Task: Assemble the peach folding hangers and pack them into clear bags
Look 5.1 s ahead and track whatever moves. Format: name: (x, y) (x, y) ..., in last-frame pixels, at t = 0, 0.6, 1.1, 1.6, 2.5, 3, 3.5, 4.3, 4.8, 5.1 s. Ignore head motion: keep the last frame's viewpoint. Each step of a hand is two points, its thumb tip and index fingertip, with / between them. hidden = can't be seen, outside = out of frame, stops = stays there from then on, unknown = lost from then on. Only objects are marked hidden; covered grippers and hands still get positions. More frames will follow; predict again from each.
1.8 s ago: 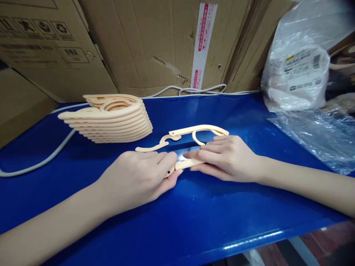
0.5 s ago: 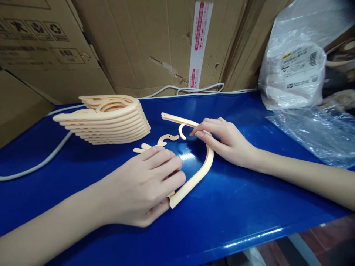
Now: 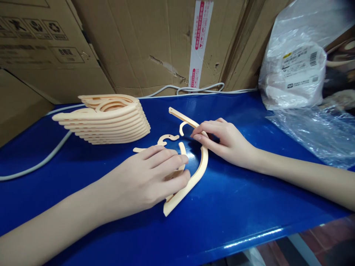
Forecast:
peach folding hanger: (200, 159) (199, 159) (199, 159) (196, 154) (192, 162) (197, 171) (198, 178) (192, 184) (187, 181) (181, 180)
peach hanger hook piece: (160, 143) (160, 143) (160, 143) (160, 143) (160, 143) (158, 143) (173, 140) (196, 123) (214, 131) (225, 129)
left hand: (173, 173)/(183, 177) (176, 172)/(187, 173) (176, 177)/(188, 177) (174, 176)/(187, 175) (181, 182)/(197, 173) (181, 190)/(192, 181) (180, 193)/(191, 189) (177, 178)/(179, 188) (183, 176)/(176, 156) (174, 167)/(175, 156)
right hand: (194, 137)/(192, 140) (193, 137)/(194, 141) (193, 137)/(195, 142) (194, 141)/(190, 143) (192, 157)/(185, 156) (174, 142)/(166, 132) (190, 136)/(192, 138) (213, 118)/(215, 119) (221, 114)/(218, 108) (217, 116)/(208, 111)

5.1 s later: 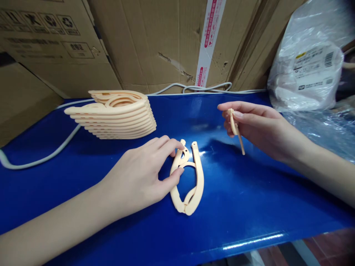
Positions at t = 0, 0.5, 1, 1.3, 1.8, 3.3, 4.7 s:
peach folding hanger: (187, 178) (176, 160) (173, 157) (175, 156) (185, 155) (190, 154) (190, 157)
peach hanger hook piece: (236, 129) (219, 144) (214, 150) (215, 149) (209, 142) (214, 152) (216, 156)
left hand: (181, 165)/(182, 154) (171, 154)/(177, 152) (164, 149)/(170, 148) (165, 148)/(169, 145) (187, 169)/(185, 164) (188, 166)/(194, 153) (187, 169)/(193, 156)
right hand: (227, 115)/(218, 110) (208, 151)/(198, 141) (209, 153)/(199, 151) (208, 153)/(196, 149) (209, 145)/(211, 152) (206, 157)/(209, 160) (210, 159)/(207, 155)

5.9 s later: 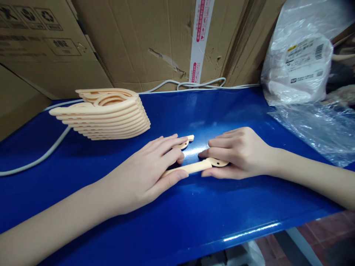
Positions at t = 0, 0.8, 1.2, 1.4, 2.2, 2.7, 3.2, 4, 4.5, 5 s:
peach folding hanger: (183, 160) (176, 161) (176, 160) (176, 161) (176, 160) (176, 156) (187, 160) (189, 161) (185, 148) (188, 149)
peach hanger hook piece: (217, 162) (214, 150) (191, 150) (189, 164) (191, 161) (188, 155) (195, 150) (185, 146) (184, 130) (189, 131)
left hand: (184, 170)/(184, 166) (176, 153)/(180, 136) (175, 151)/(179, 136) (175, 153)/(179, 137) (174, 150)/(181, 146) (155, 150)/(183, 148) (169, 154)/(185, 139) (185, 180)/(184, 143) (179, 164)/(179, 131) (175, 163)/(190, 128)
right hand: (203, 176)/(210, 163) (205, 180)/(199, 151) (202, 170)/(197, 152) (203, 182)/(196, 166) (203, 166)/(191, 161) (204, 154)/(193, 153) (205, 144)/(191, 139) (203, 184)/(182, 129) (202, 141)/(207, 146) (207, 136)/(209, 149)

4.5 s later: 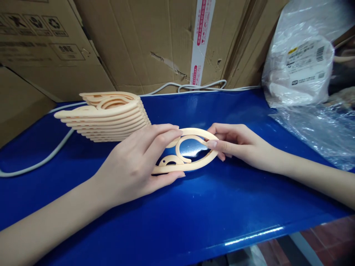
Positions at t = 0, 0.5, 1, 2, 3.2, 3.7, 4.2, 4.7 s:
peach folding hanger: (186, 151) (188, 151) (160, 133) (102, 97) (101, 100) stops
left hand: (180, 167)/(180, 134) (175, 165)/(191, 131) unknown
right hand: (202, 144)/(207, 149) (207, 139)/(209, 152) (202, 157)/(190, 137) stops

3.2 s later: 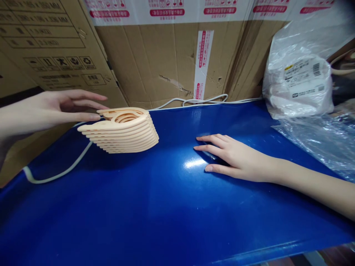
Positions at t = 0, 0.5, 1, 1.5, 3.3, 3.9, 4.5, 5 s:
clear plastic bag: (321, 143) (321, 143) (321, 143) (321, 143) hidden (239, 152) (231, 159) (237, 172)
left hand: (103, 115)/(107, 100) (111, 112)/(109, 100) (104, 113)/(103, 99) (135, 115)/(134, 80) (191, 182)/(193, 155) (187, 173)/(187, 140) (181, 163)/(183, 152) (188, 172)/(181, 154)

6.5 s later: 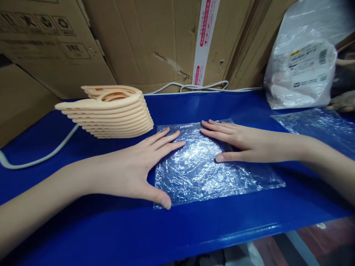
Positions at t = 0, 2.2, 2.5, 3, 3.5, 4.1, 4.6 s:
peach folding hanger: (106, 97) (191, 136) (208, 149) (259, 115) (272, 127) (219, 137) (197, 138)
peach hanger hook piece: hidden (179, 120) (198, 134) (244, 110) (256, 123) (211, 130) (189, 131)
left hand: (169, 205)/(184, 141) (204, 172)/(201, 104) (217, 173)/(213, 112) (175, 186)/(181, 121) (167, 192)/(174, 138) (166, 193)/(173, 138) (173, 192)/(192, 155)
right hand: (217, 163)/(198, 131) (215, 175)/(203, 107) (212, 180)/(199, 116) (261, 123)/(248, 88) (275, 130)/(257, 106) (226, 150)/(218, 120) (216, 143)/(207, 115)

